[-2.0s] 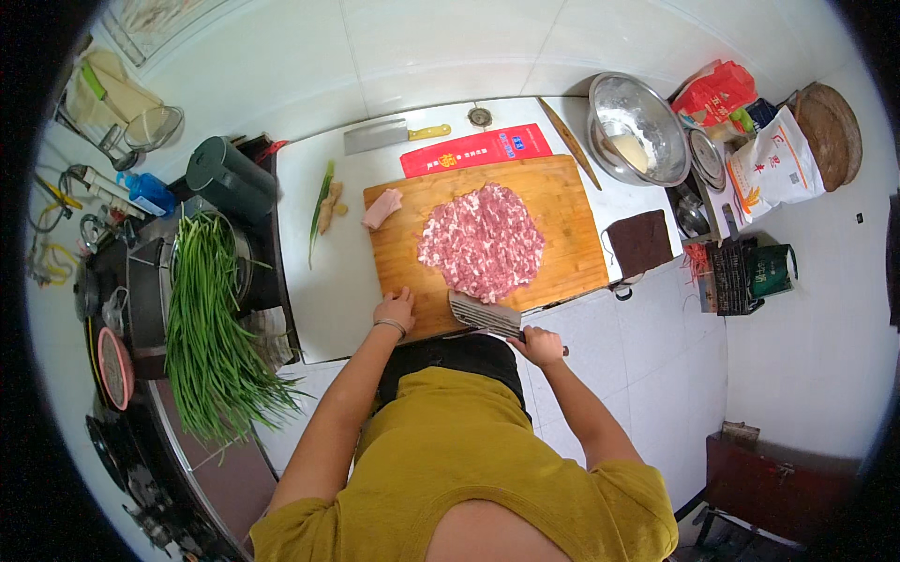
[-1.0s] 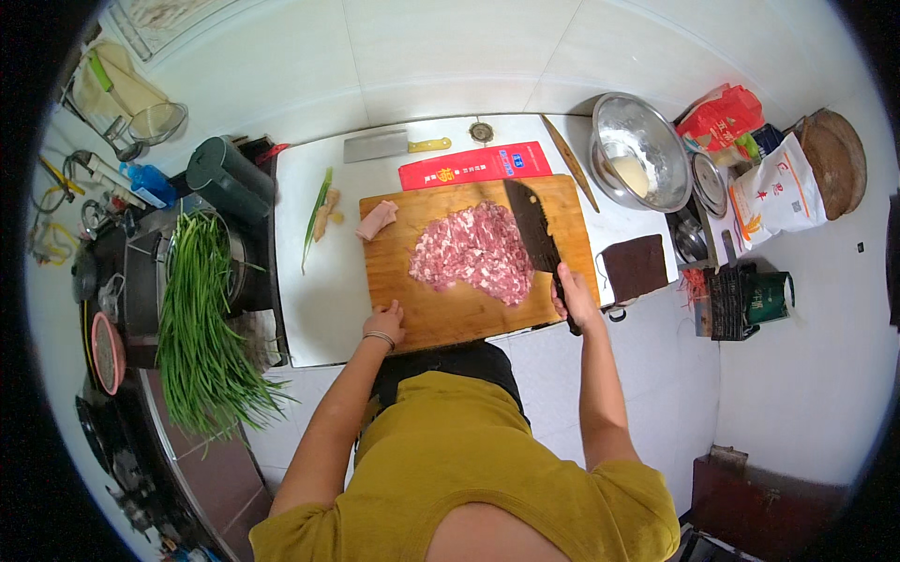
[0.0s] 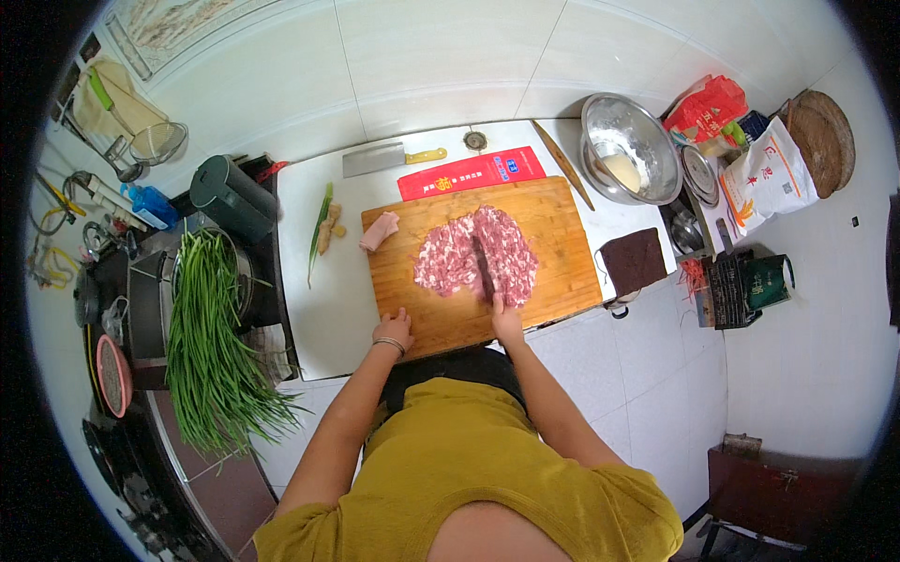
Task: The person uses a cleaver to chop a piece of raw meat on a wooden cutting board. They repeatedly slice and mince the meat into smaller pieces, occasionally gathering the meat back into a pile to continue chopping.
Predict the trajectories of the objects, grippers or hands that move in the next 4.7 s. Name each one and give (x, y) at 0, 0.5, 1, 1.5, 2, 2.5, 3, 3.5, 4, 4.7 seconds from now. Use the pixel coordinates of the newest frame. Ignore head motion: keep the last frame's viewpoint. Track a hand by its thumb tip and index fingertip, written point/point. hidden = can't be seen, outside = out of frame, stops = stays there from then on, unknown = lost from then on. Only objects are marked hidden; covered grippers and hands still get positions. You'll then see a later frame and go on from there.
black-handled cleaver: (484, 270) (478, 256) (482, 246) (484, 268) (509, 244) (545, 245) (493, 264) (493, 241) (493, 225) (480, 236)
right hand: (506, 292)/(500, 301) (494, 279)/(494, 295) (487, 288)/(486, 297) (498, 291)/(498, 305) (523, 277)/(520, 294) (538, 288)/(526, 309) (511, 287)/(514, 286) (511, 266)/(507, 282) (508, 268)/(501, 285) (498, 267)/(498, 288)

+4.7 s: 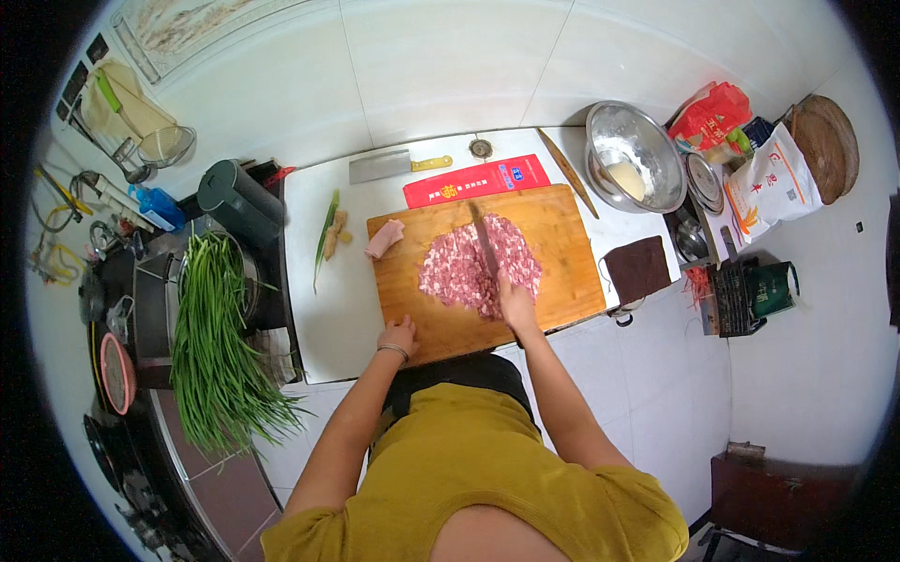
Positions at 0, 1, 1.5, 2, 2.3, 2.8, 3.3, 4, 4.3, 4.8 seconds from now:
black-handled cleaver: (485, 244) (496, 272) (510, 267) (534, 233) (505, 247) (520, 231) (488, 281) (547, 241) (527, 240) (545, 260)
right hand: (503, 276)/(502, 296) (517, 293)/(516, 296) (525, 288)/(521, 313) (536, 277)/(526, 297) (519, 280)/(515, 295) (521, 279)/(514, 300) (506, 303)/(507, 304) (535, 283)/(526, 294) (532, 278)/(526, 299) (546, 288)/(539, 307)

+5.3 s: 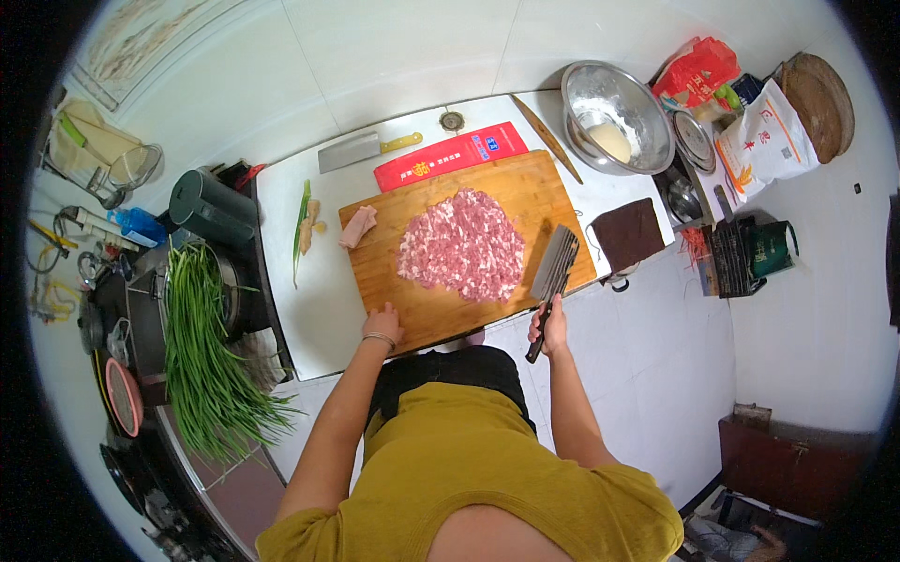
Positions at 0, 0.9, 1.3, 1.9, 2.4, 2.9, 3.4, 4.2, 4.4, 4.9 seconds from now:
black-handled cleaver: (554, 267) (518, 269) (468, 239) (515, 222) (501, 219) (497, 185) (503, 221) (476, 253) (480, 216) (489, 242)
right hand: (561, 294)/(543, 313) (510, 286)/(490, 299) (456, 262)/(469, 278) (526, 246)/(530, 251) (516, 246)/(523, 255) (512, 229)/(516, 239) (509, 252)/(508, 256) (494, 273)/(498, 279) (498, 260)/(498, 271) (499, 277)/(497, 288)

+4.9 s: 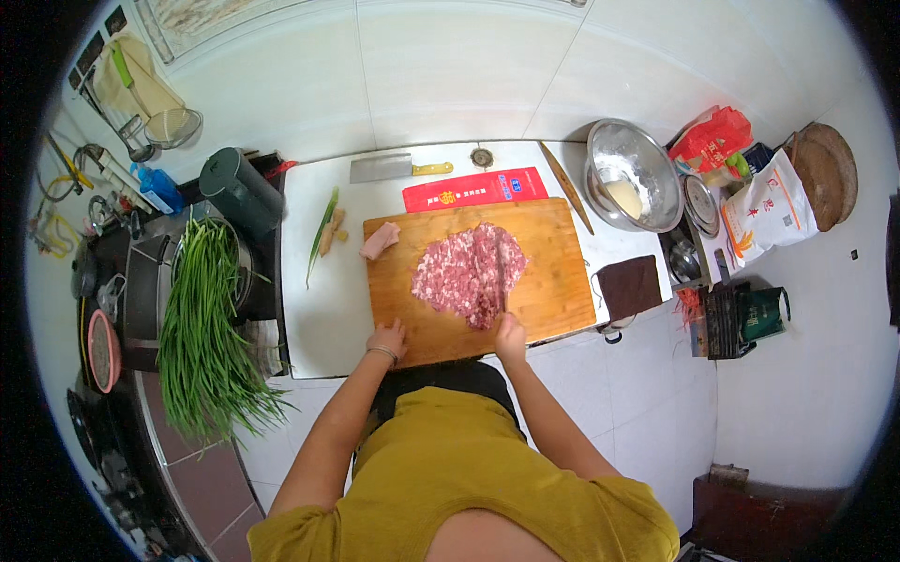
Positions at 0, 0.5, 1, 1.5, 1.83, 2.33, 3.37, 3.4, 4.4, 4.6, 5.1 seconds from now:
black-handled cleaver: (502, 275) (477, 273) (489, 247) (507, 245) (509, 230) (491, 267) (482, 286) (479, 297) (473, 297) (485, 280) (514, 260)
right hand: (507, 309)/(502, 319) (495, 296)/(497, 311) (505, 280)/(503, 297) (507, 286)/(501, 301) (513, 278)/(504, 297) (495, 292)/(494, 306) (503, 325)/(511, 327) (505, 334)/(515, 335) (507, 302)/(525, 307) (516, 274)/(529, 298) (545, 276)/(550, 298)

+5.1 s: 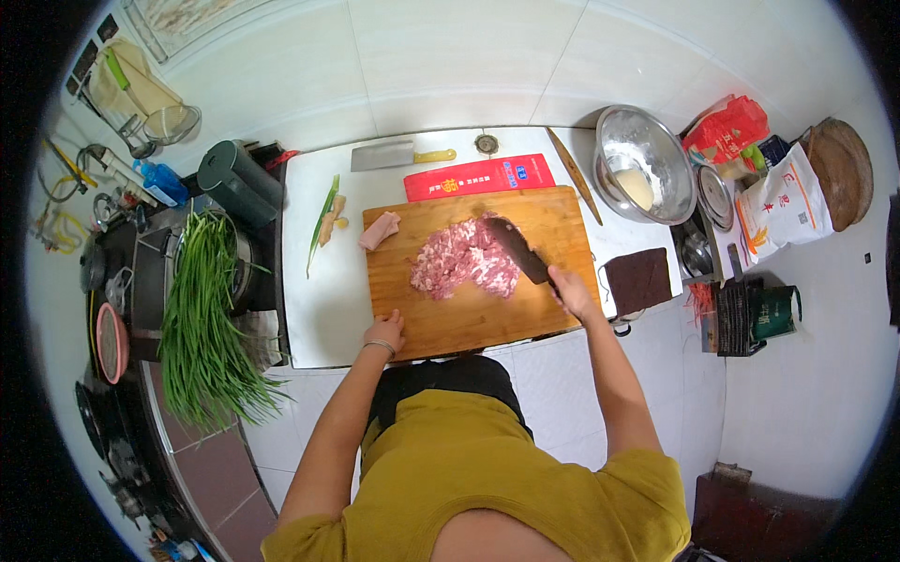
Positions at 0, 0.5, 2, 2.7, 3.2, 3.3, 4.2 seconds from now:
black-handled cleaver: (517, 251) (429, 317) (519, 269) (495, 251) (513, 251) (493, 270) (458, 312)
pile of minced raw meat: (465, 257) (470, 256) (485, 254) stops
right hand: (549, 270)/(554, 293) (449, 346)/(467, 345) (540, 291)/(529, 311) (512, 288)/(521, 300) (509, 293)/(519, 306) (501, 299)/(510, 310) (484, 339)/(494, 332)

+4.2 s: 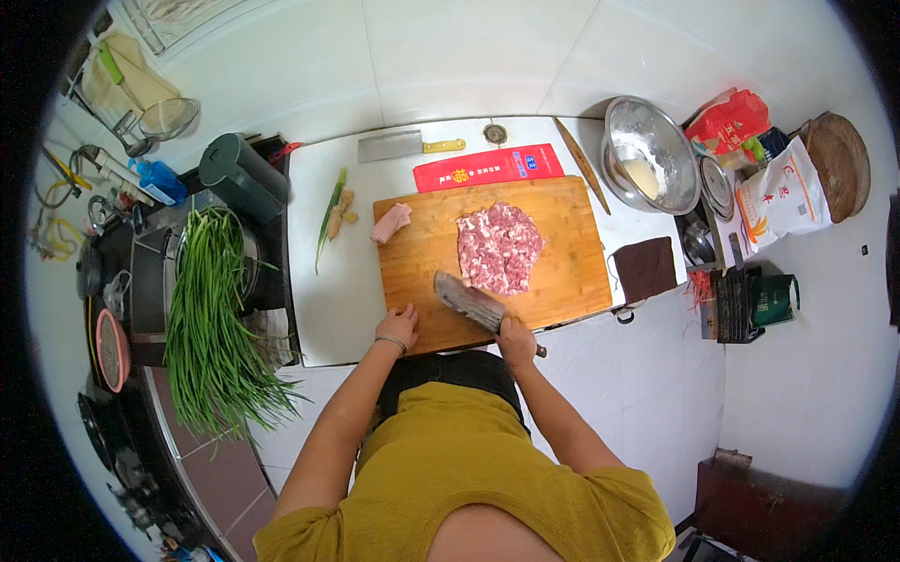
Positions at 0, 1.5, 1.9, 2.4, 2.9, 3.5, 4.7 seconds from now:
black-handled cleaver: (471, 302) (507, 252) (508, 247) (534, 232) (509, 256) (522, 221) (508, 237)
right hand: (497, 329)/(508, 321) (520, 276)/(528, 289) (522, 281)/(532, 294) (535, 274)/(539, 288) (519, 280)/(528, 290) (529, 265)/(536, 280) (509, 273)/(516, 284)

